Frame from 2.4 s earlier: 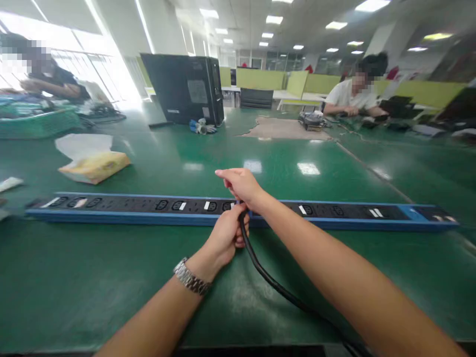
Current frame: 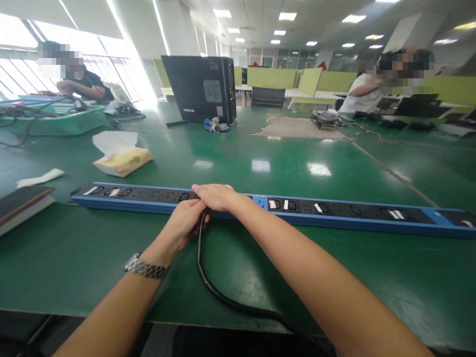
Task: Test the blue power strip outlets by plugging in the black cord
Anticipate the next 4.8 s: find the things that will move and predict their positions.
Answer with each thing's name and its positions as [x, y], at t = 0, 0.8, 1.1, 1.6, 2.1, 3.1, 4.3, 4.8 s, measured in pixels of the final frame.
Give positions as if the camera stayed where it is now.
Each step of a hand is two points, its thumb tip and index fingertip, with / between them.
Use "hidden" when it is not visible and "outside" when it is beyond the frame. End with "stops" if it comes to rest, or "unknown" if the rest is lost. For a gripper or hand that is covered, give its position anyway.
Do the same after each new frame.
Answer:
black power cord with plug: [204, 278] [268, 267] [280, 262] [282, 266] [406, 254] [366, 266] [361, 275] [386, 268]
left hand: [214, 202]/[208, 216] [265, 195]/[262, 220] [263, 194]/[262, 217] [252, 200]/[251, 212] [242, 194]/[237, 194] [241, 195]/[237, 196] [249, 199]/[239, 198] [250, 200]/[238, 199]
right hand: [188, 188]/[190, 196] [269, 219]/[270, 198] [272, 206]/[271, 194] [249, 197]/[258, 194] [321, 180]/[323, 187] [305, 196]/[306, 194] [301, 202]/[317, 212] unknown

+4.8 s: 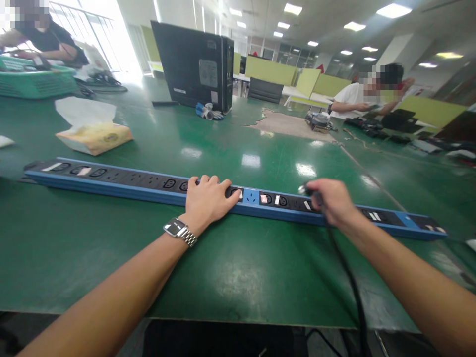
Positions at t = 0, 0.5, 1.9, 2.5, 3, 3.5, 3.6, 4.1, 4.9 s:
black power cord with plug: [365, 263] [389, 258] [411, 278] [407, 273] [401, 265] outside outside outside outside
left hand: [242, 191]/[229, 190] [241, 190]/[230, 188] [263, 194]/[257, 185] [286, 208]/[279, 189] stops

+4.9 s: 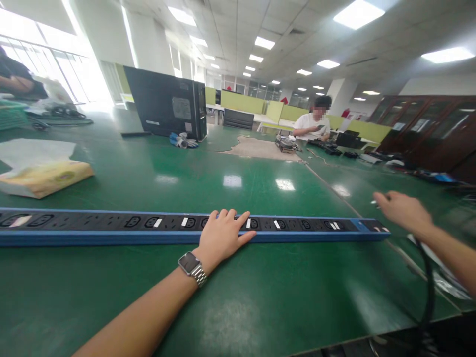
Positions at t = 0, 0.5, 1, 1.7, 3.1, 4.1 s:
black power cord with plug: [429, 273] [416, 292] [411, 280] [386, 283] [319, 272] [301, 277]
right hand: [375, 192]/[381, 203] [347, 212]/[355, 221] [343, 213]/[351, 221] [316, 209]/[325, 220] [260, 210]/[272, 221] [258, 211]/[270, 212]

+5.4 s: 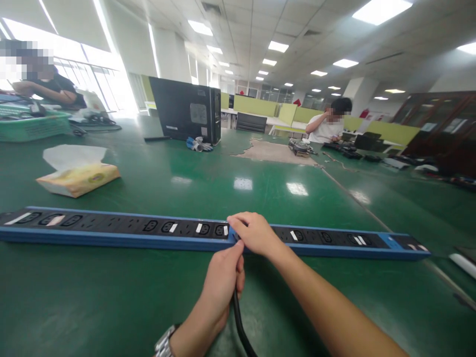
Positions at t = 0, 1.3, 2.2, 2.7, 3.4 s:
black power cord with plug: [237, 309] [252, 292] [190, 303] [202, 290] [196, 301]
left hand: [240, 237]/[240, 265] [240, 226]/[243, 256] [174, 199]/[173, 228] [185, 217]/[175, 243] [183, 219]/[170, 247]
right hand: [231, 218]/[227, 225] [221, 218]/[232, 233] [241, 219]/[244, 228] stops

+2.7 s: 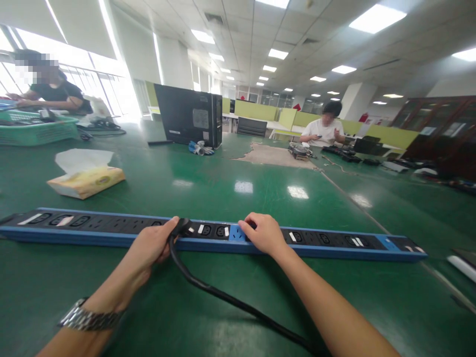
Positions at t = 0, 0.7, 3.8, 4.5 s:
black power cord with plug: [205, 287] [199, 298] [149, 279] [151, 281]
left hand: [188, 218]/[179, 243] [186, 219]/[174, 246] [134, 204]/[141, 216] [134, 204]/[142, 216]
right hand: [240, 221]/[245, 228] [241, 222]/[245, 228] [259, 236]/[269, 218] [258, 236]/[268, 218]

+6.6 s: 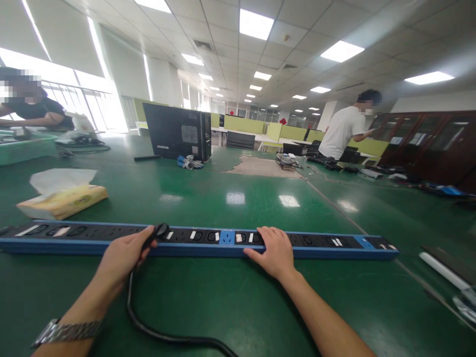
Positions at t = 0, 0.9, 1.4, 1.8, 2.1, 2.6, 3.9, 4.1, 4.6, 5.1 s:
black power cord with plug: [140, 325] [181, 315] [177, 296] outside [140, 356] [164, 349] [246, 314] [282, 298] [321, 298] [323, 297]
left hand: [157, 228]/[154, 246] [184, 227]/[170, 251] [137, 204]/[137, 221] [122, 245]/[118, 262] [170, 244]/[165, 266] [176, 232]/[169, 257] [220, 240]/[217, 248] [221, 239]/[218, 246] stops
right hand: [247, 249]/[257, 231] [246, 250]/[257, 232] [246, 255]/[258, 237] [247, 262]/[259, 240] [247, 262]/[258, 240] [247, 262]/[259, 240] [213, 253]/[218, 276] [263, 235]/[255, 248] [280, 242]/[287, 258] [277, 240]/[287, 257]

